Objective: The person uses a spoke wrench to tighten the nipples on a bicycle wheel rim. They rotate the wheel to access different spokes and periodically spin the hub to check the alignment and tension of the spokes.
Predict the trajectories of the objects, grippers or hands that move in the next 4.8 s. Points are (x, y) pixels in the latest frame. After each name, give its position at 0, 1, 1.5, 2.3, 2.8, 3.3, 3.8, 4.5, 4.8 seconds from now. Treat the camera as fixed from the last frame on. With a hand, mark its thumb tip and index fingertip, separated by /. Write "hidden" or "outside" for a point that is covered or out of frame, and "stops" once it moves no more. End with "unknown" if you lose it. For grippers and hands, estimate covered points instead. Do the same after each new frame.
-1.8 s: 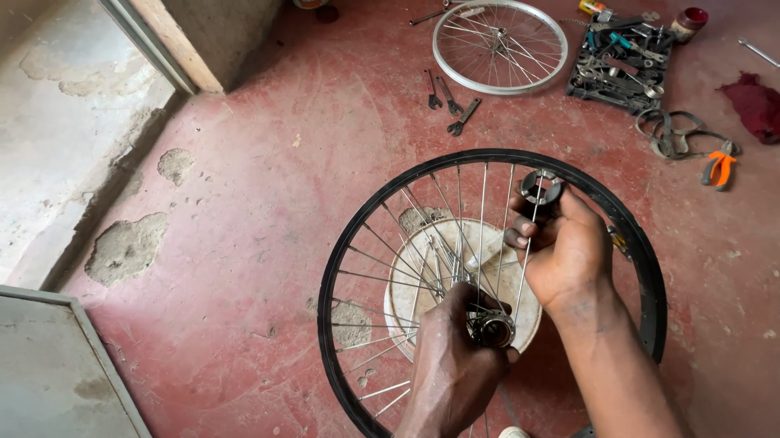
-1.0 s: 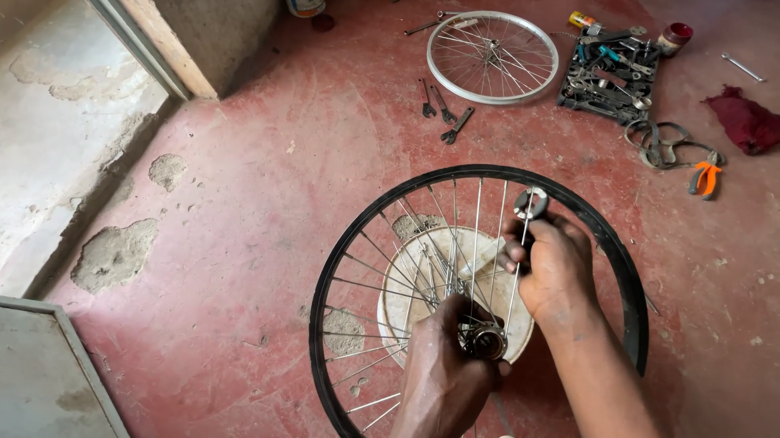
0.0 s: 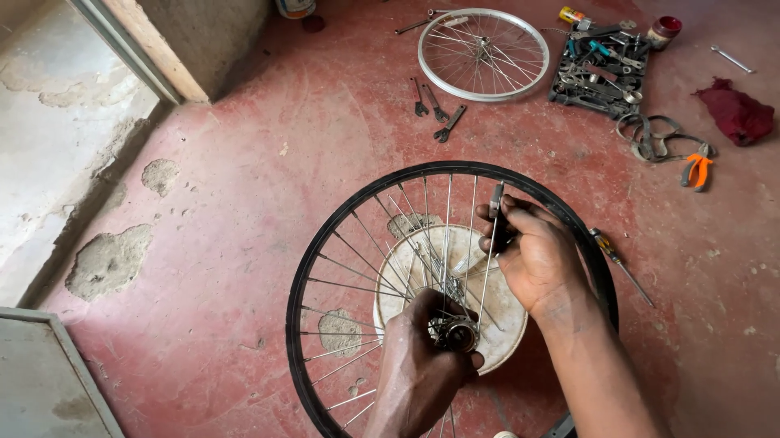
black-rimmed bicycle wheel: (451, 316) (516, 295) (498, 316) (479, 295) (424, 309) (439, 306) (519, 271) (532, 265) (541, 266)
round spoke wrench: (497, 198) (672, 241) (579, 281) (570, 297) (513, 339) (537, 317) (674, 227) (695, 208) (701, 204)
thin metal spoke: (487, 268) (465, 200) hidden hidden hidden hidden hidden hidden hidden
left hand: (470, 359)/(464, 323) (469, 282)/(454, 269) (445, 217)/(433, 204) (397, 216)/(405, 150) (352, 223)/(356, 223) (314, 177)/(328, 193) (362, 220)/(356, 215) (383, 315)/(390, 318) (387, 313)/(397, 323)
right hand: (508, 208)/(503, 205) (563, 264)/(567, 261) (478, 307)/(521, 323) (463, 329)/(499, 347) (407, 395)/(450, 373) (453, 340)/(480, 349) (570, 235)/(558, 227) (584, 208)/(585, 197) (592, 203)/(589, 212)

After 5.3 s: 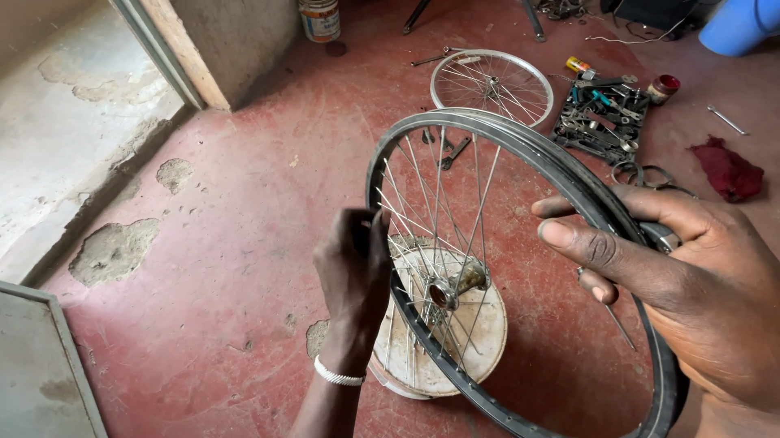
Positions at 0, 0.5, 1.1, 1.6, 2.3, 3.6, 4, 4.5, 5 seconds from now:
black-rimmed bicycle wheel: (522, 274) (513, 277) (520, 250) (522, 240) (476, 255) (424, 304) (416, 304) (418, 296) (426, 295)
round spoke wrench: (659, 237) (655, 244) (703, 227) hidden hidden hidden hidden (509, 249) (467, 262)
thin metal spoke: hidden (465, 211) (361, 199) (355, 184) hidden (484, 233) (491, 230) (481, 218) (429, 256)
left hand: (390, 219)/(382, 231) (470, 209)/(425, 134) (363, 180)/(399, 190) (370, 198)/(378, 186) (432, 258)/(404, 214) (421, 310)/(401, 271) (419, 296)/(398, 263) (413, 281)/(390, 255) (416, 283)/(396, 254)
right hand: (561, 236)/(543, 221) (546, 250)/(530, 235) (597, 215)/(575, 191) (629, 195)/(584, 169) (616, 181)/(587, 184) (481, 236)/(477, 241) (489, 234)/(500, 231) (468, 228)/(485, 224) (427, 267)/(432, 258)

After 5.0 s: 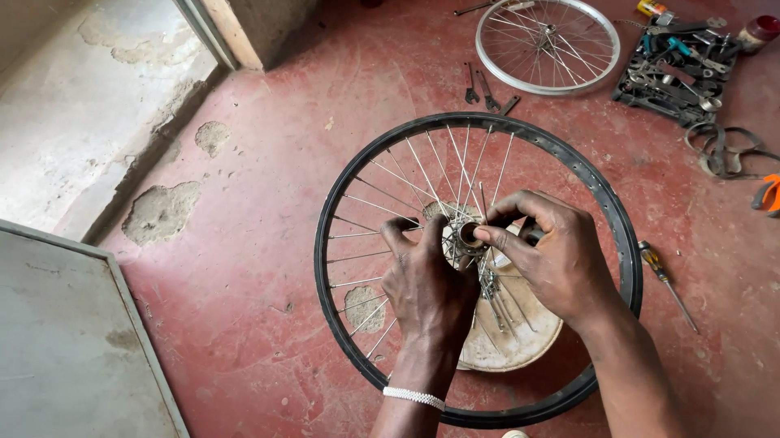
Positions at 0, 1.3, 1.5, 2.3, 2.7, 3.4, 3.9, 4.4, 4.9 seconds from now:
black-rimmed bicycle wheel: (478, 268) (469, 254) (468, 256) (457, 246) (479, 236) (530, 226) (653, 262) (636, 268) (633, 270)
round spoke wrench: (531, 232) hidden hidden hidden hidden outside (681, 127) (652, 114) (659, 120)
thin metal spoke: (485, 225) (461, 296) (461, 297) (477, 269) hidden hidden hidden hidden hidden
left hand: (466, 255)/(445, 222) (456, 247)/(419, 214) (457, 247)/(420, 214) (454, 239)/(425, 205) (474, 244)/(461, 211) (476, 241)/(436, 193) (558, 306)/(516, 239) (562, 298)/(509, 239) (563, 297)/(508, 238)
right hand: (483, 238)/(489, 227) (471, 259)/(464, 257) (467, 258)/(460, 249) (489, 258)/(493, 252) (508, 206)/(510, 244) outside (713, 117)/(702, 96) (681, 135)/(654, 99) (686, 137)/(666, 109)

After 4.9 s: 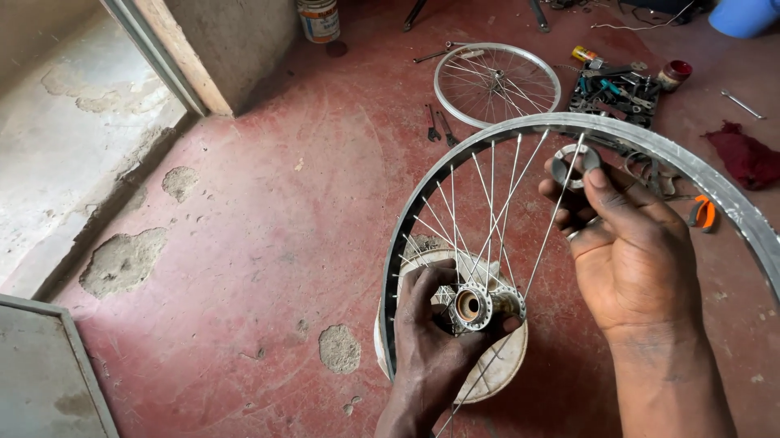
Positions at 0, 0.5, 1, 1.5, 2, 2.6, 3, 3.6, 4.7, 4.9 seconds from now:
black-rimmed bicycle wheel: (573, 298) (572, 298) (571, 298) (546, 297) (564, 311) (563, 314) (566, 312) (561, 315) stops
round spoke wrench: (575, 167) (579, 169) (556, 176) (572, 183) (590, 192) (594, 197) (584, 190) (590, 195) (586, 200) (571, 192)
left hand: (515, 326)/(463, 273) (524, 329)/(466, 278) (522, 327)/(466, 284) (525, 330)/(469, 288) (532, 349)/(486, 306) (539, 350)/(488, 309) (536, 348)/(485, 310) (539, 346)/(487, 309) (535, 341)/(485, 311) (532, 337)/(481, 305)
right hand: (597, 182)/(580, 158) (611, 171)/(586, 168) (586, 181)/(563, 169) (577, 188)/(588, 193) (589, 208)/(586, 193) (606, 208)/(606, 202) (620, 188)/(578, 185) (590, 208)/(581, 195) (581, 215)/(584, 203) (616, 183)/(569, 183)

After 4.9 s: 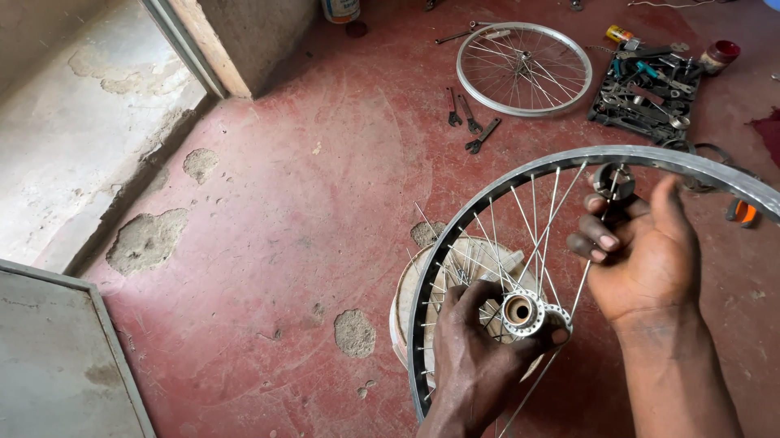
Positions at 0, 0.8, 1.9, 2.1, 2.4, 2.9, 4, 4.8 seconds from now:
black-rimmed bicycle wheel: (591, 314) (586, 318) (587, 315) (587, 318) (588, 316) (589, 313) (579, 311) (576, 306)
left hand: (565, 337)/(509, 300) (566, 344)/(513, 312) (562, 334)/(504, 304) (561, 339)/(506, 304) (563, 336)/(507, 305) (563, 337)/(505, 297) (556, 333)/(498, 288) (545, 323)/(496, 291)
right hand: (666, 174)/(610, 173) (638, 181)/(599, 204) (640, 182)/(607, 192) (627, 202)/(615, 196) (652, 197)/(619, 188) (654, 184)/(624, 183) (661, 188)/(609, 173) (637, 182)/(598, 178)

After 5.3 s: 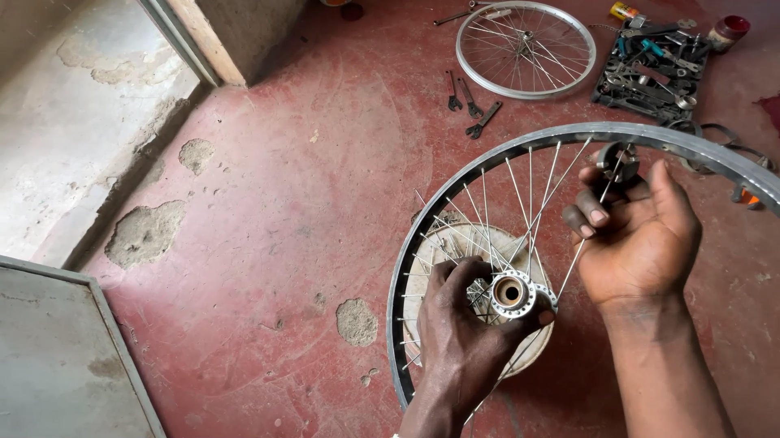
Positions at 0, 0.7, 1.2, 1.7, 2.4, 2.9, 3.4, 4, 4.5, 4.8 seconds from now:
black-rimmed bicycle wheel: (578, 294) (575, 296) (576, 297) (576, 296) (576, 297) (579, 300) (585, 305) (603, 260) (528, 250) (510, 257)
round spoke wrench: (617, 163) (610, 159) (617, 168) (619, 164) (608, 187) (629, 206) (647, 202) (658, 198) hidden hidden
left hand: (547, 318)/(494, 276) (545, 313)/(491, 279) (548, 319)/(494, 279) (546, 319)/(497, 282) (547, 318)/(494, 280) (551, 325)/(498, 278) (557, 330)/(505, 282) (555, 311)/(495, 230) (485, 210)/(485, 167) (502, 211)/(505, 157)
right hand: (654, 167)/(613, 152) (625, 163)/(603, 171) (653, 178)/(610, 165) (657, 160)/(607, 150) (659, 164)/(597, 170) (635, 163)/(638, 165) (666, 167)/(657, 162) (692, 127)/(673, 108) (559, 202)/(542, 169) (591, 164)/(550, 152)

